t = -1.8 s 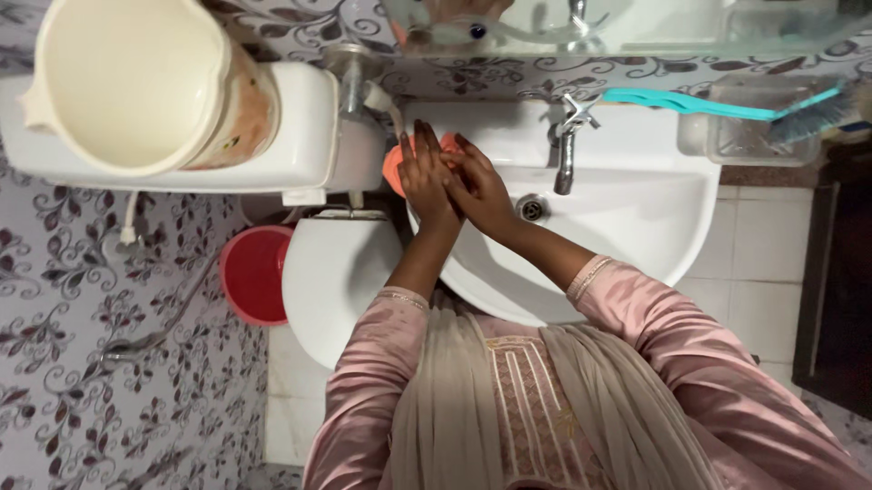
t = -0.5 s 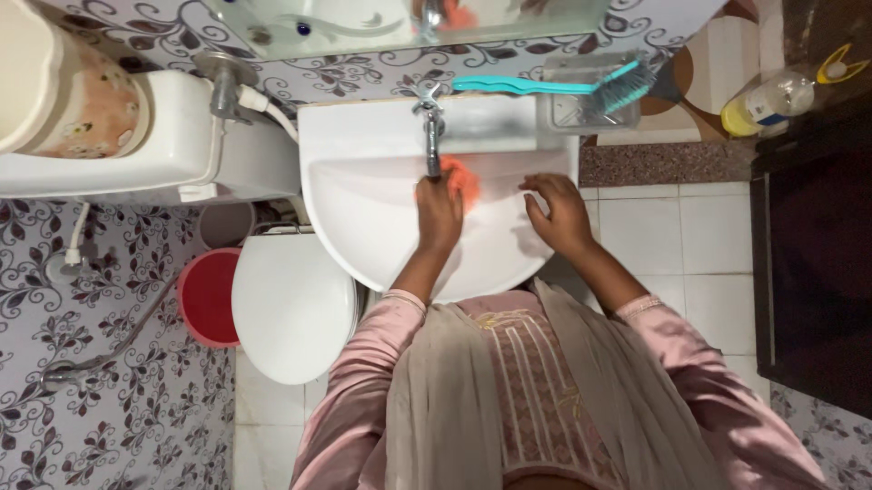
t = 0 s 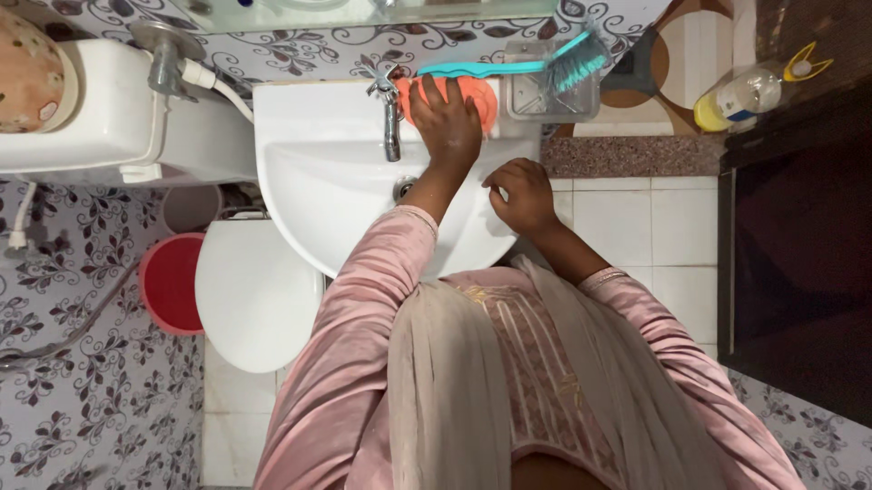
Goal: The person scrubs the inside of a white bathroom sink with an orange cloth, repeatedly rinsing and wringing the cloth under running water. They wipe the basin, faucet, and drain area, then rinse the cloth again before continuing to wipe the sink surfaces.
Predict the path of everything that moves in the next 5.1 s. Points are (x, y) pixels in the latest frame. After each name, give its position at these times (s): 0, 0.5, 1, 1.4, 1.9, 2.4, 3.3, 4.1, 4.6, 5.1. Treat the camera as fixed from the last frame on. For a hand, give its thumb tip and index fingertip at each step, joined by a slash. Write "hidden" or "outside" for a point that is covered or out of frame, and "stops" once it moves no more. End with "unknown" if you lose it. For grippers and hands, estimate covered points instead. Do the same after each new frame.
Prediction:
orange cloth: (450, 103) (454, 105) (470, 147) (463, 195) (477, 205) (462, 181) (431, 205) (428, 238) (417, 220) (435, 227)
turquoise scrub brush: (525, 67) (500, 78) (481, 93) (481, 93) (481, 93) (481, 93) (481, 93) hidden hidden hidden
left hand: (469, 103)/(449, 79) (474, 118)/(461, 88) (463, 166)/(467, 141) (449, 185)/(465, 184) (380, 108)/(377, 93) (392, 141)/(420, 151) (452, 249)/(447, 219) (425, 260)/(433, 250) (430, 256)/(432, 229) (433, 246)/(438, 232)
right hand: (495, 189)/(490, 187) (498, 187)/(494, 186) (501, 184)/(500, 179) (452, 219)/(451, 182) (487, 213)/(472, 191) (464, 175)/(474, 150) (458, 247)/(463, 231) (459, 251)/(449, 248) (468, 250)/(453, 240) (472, 262)/(456, 244)

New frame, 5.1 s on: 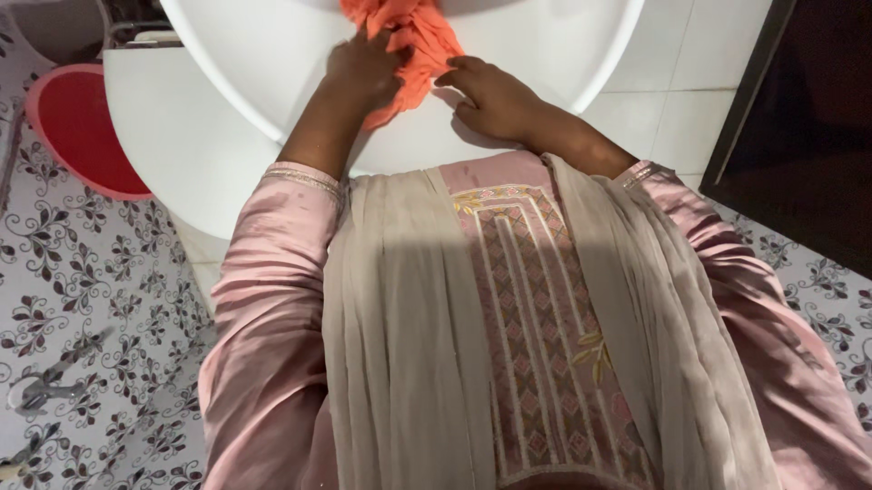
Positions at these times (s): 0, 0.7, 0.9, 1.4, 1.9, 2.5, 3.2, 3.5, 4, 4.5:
orange cloth: (409, 52) (448, 93) (439, 74) (444, 95) (441, 80) (443, 43) (459, 76) (450, 72) (450, 92) (412, 37)
left hand: (407, 84)/(413, 60) (444, 137)/(468, 115) (435, 118)/(462, 89) (449, 142)/(470, 111) (439, 121)/(462, 90) (436, 125)/(453, 90) (471, 143)/(464, 136) (466, 125)/(467, 99) (454, 132)/(454, 106) (430, 78)/(403, 45)
right hand: (462, 107)/(439, 80) (481, 79)/(464, 54) (475, 78)/(461, 54) (479, 80)/(460, 56) (473, 86)/(459, 69) (483, 72)/(465, 44) (483, 70)/(465, 45) (482, 69)/(460, 45) (474, 68)/(455, 44) (589, 64)/outside

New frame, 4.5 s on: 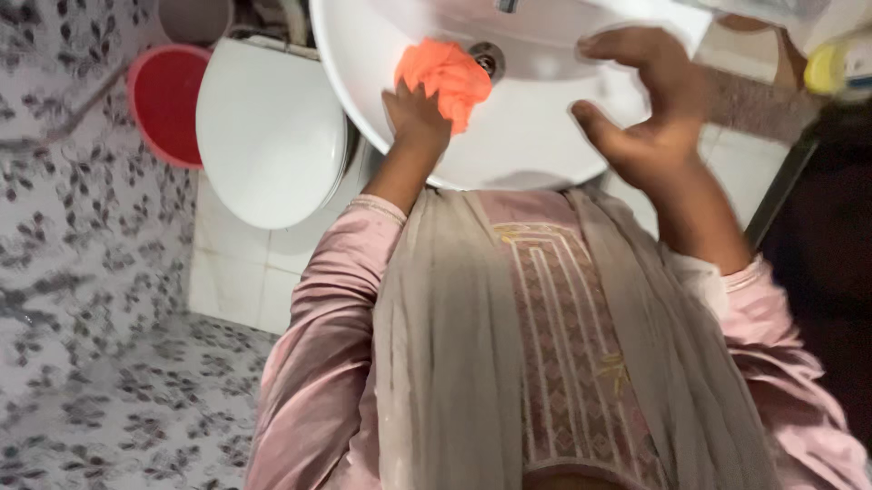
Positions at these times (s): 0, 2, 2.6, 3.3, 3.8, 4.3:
orange cloth: (443, 79) hidden (460, 58) (499, 88) (479, 59) (471, 10)
right hand: (575, 107)/(596, 52) (703, 168)/(744, 138) (647, 116)/(682, 96) (508, 116)/(496, 88) (494, 103)/(485, 71) (484, 60)/(494, 12)

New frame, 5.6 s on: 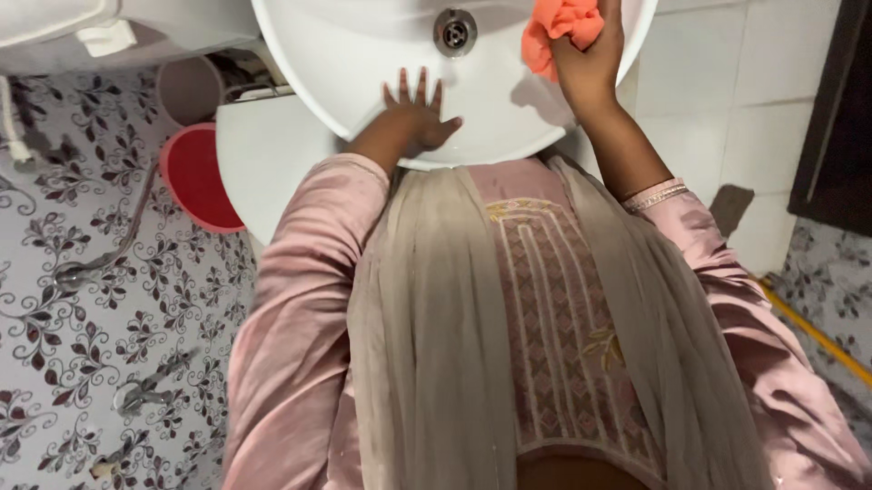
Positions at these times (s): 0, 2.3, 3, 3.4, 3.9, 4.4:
orange cloth: (559, 30) (541, 43) (539, 40) (545, 42) (519, 48) (523, 36)
left hand: (464, 102)/(442, 66) outside outside outside (493, 43)/(509, 26) (419, 6)/outside
right hand: (560, 29)/outside (535, 56)/(550, 21) (575, 29)/(553, 7) (574, 31)/(560, 1) (533, 38)/(530, 27) (550, 35)/(541, 17)

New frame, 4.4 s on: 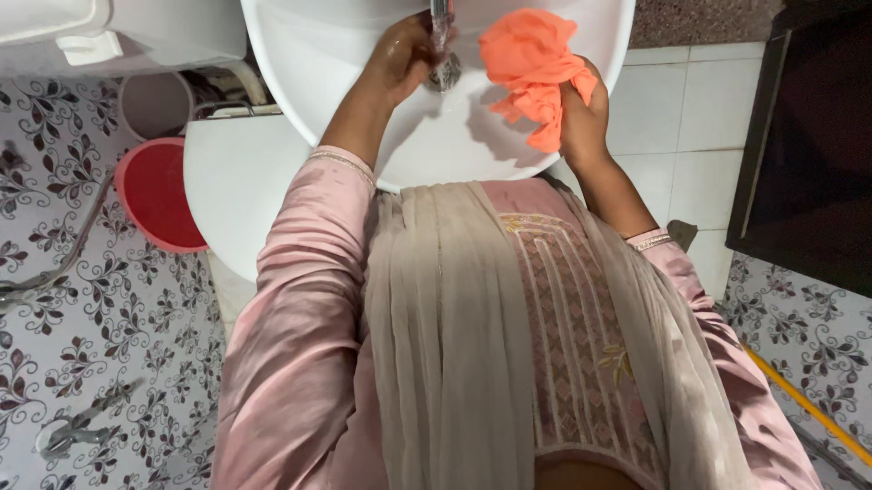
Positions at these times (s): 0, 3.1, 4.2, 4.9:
orange cloth: (535, 72) (554, 69) (492, 136) (475, 86)
right hand: (561, 73)/(553, 57) (582, 73)/(572, 58) (511, 148)/(511, 112) (513, 142)/(516, 112)

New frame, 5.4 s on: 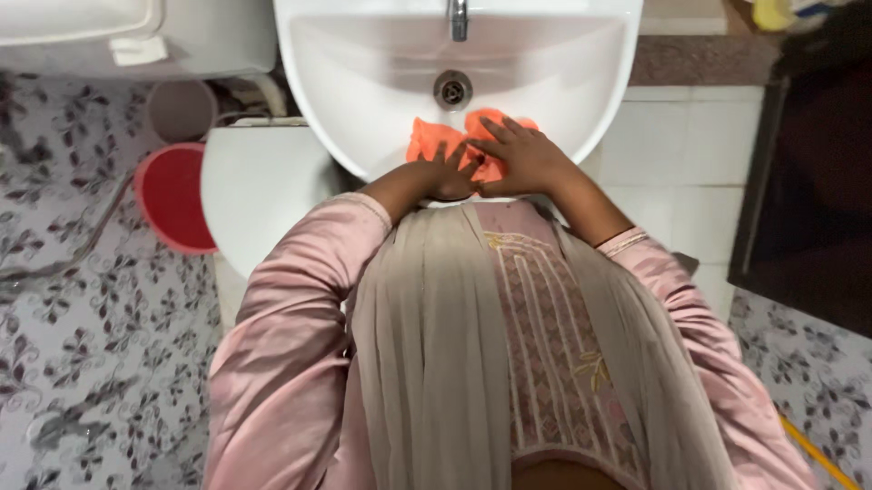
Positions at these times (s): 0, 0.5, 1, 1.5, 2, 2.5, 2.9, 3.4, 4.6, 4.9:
orange cloth: (467, 143) (418, 150) (412, 120) (415, 108) (443, 157) (459, 161) (498, 103) (479, 109) (438, 195) (399, 154)
left hand: (481, 186)/(479, 156) (435, 188)/(432, 158) (426, 164)/(428, 124) (423, 154)/(426, 117) (462, 181)/(459, 162) (486, 187)/(491, 172) (510, 154)/(521, 122) (489, 145)/(494, 123) (450, 215)/(443, 208) (406, 186)/(400, 164)
right hand: (479, 192)/(471, 148) (436, 189)/(430, 155) (431, 161)/(430, 121) (435, 150)/(431, 113) (478, 180)/(471, 163) (490, 177)/(496, 163) (510, 137)/(515, 126) (508, 135)/(508, 111) (461, 201)/(451, 193) (419, 182)/(411, 174)

